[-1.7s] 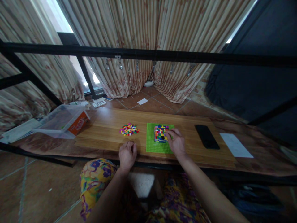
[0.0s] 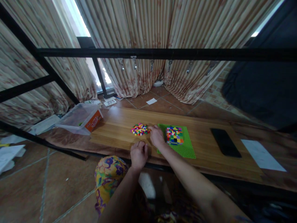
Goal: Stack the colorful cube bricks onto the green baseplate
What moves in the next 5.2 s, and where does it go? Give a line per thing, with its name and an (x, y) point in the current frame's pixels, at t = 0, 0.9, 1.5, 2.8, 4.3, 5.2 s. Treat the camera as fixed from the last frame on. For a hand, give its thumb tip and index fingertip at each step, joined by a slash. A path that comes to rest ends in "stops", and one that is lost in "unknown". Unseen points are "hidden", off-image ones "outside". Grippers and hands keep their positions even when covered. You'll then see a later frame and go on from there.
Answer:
small cube brick: (149, 131) (179, 134) (177, 132) stops
right hand: (152, 132)/(147, 129) (180, 135)/(177, 133) (178, 133)/(175, 136) (180, 134)/(176, 134) (179, 134)/(176, 135) (178, 135)/(174, 132)

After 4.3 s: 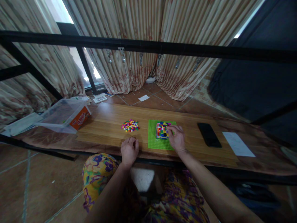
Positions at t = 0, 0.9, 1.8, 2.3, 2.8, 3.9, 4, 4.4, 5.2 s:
left hand: (137, 141)/(136, 143) (137, 141)/(136, 143) (137, 141)/(136, 143) (137, 141)/(136, 143) (137, 141)/(136, 143) (132, 138)/(132, 140) (126, 135)/(127, 135) (121, 130)/(122, 127) (126, 127)/(126, 127)
right hand: (168, 129)/(165, 130) (167, 130)/(164, 128) (168, 128)/(166, 129) (168, 128)/(166, 132) (169, 129)/(167, 129) (183, 134)/(180, 130) (186, 135)/(184, 131) stops

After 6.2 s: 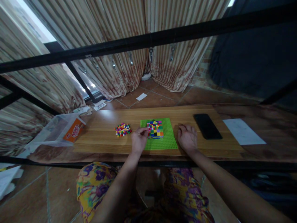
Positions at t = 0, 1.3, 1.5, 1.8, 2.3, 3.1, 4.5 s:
left hand: (148, 131)/(150, 130) (148, 132)/(151, 132) (140, 135)/(143, 132) (116, 136)/(117, 133) (117, 133)/(117, 131) (117, 132)/(118, 132) (147, 133)/(150, 131)

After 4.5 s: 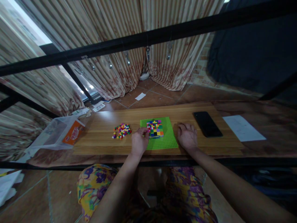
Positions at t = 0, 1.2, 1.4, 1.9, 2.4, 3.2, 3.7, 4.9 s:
right hand: (180, 129)/(179, 126) (180, 130)/(179, 127) (180, 130)/(179, 126) (180, 130)/(179, 127) (180, 130)/(179, 126) (180, 130)/(179, 126) (180, 130)/(180, 127) (163, 154)/(161, 148)

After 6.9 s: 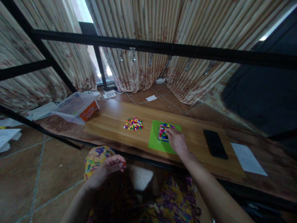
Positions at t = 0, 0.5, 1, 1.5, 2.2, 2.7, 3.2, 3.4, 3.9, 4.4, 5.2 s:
orange-red cube brick: (124, 166) (125, 167) (126, 167) (126, 167) (131, 162) (157, 153) (162, 150) (163, 148) (170, 135) (165, 130) hidden
left hand: (125, 166)/(124, 164) (124, 167)/(125, 165) (125, 167)/(126, 165) (126, 168)/(126, 165) (131, 163)/(131, 161) (159, 153)/(156, 150) (163, 151)/(162, 149) (161, 151)/(160, 148) (159, 143)/(156, 133) (165, 145)/(161, 131) (164, 145)/(160, 131)
right hand: (166, 132)/(163, 133) (163, 131)/(160, 132) (167, 132)/(163, 130) (165, 132)/(162, 126) (167, 132)/(166, 126) (159, 157)/(154, 152) (163, 153)/(159, 149) (165, 152)/(161, 148) (173, 137)/(170, 136) (166, 130)/(164, 131) (165, 130)/(165, 131)

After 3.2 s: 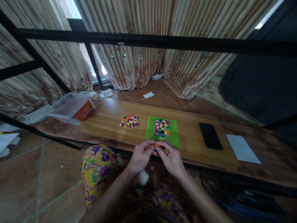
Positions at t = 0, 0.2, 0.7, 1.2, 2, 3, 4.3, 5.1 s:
orange-red cube brick: (156, 145) (157, 143) (165, 130) (160, 125) hidden hidden hidden hidden
purple cube brick: hidden hidden (120, 124) (120, 124) (120, 124) (118, 126) hidden (156, 153)
white cube brick: hidden hidden (122, 125) (122, 125) (122, 125) (122, 125) (153, 157) hidden
left hand: (157, 145)/(157, 145) (155, 146)/(155, 143) (154, 139)/(152, 129) (160, 140)/(156, 127) (160, 141)/(156, 127) (121, 131)/(118, 125) (156, 154)/(155, 148) (155, 153)/(156, 149)
right hand: (157, 148)/(154, 144) (159, 147)/(156, 143) (167, 131)/(165, 131) (161, 125)/(160, 127) (160, 126)/(160, 126) (177, 143)/(176, 143) (156, 153)/(151, 147) (155, 154)/(153, 154)

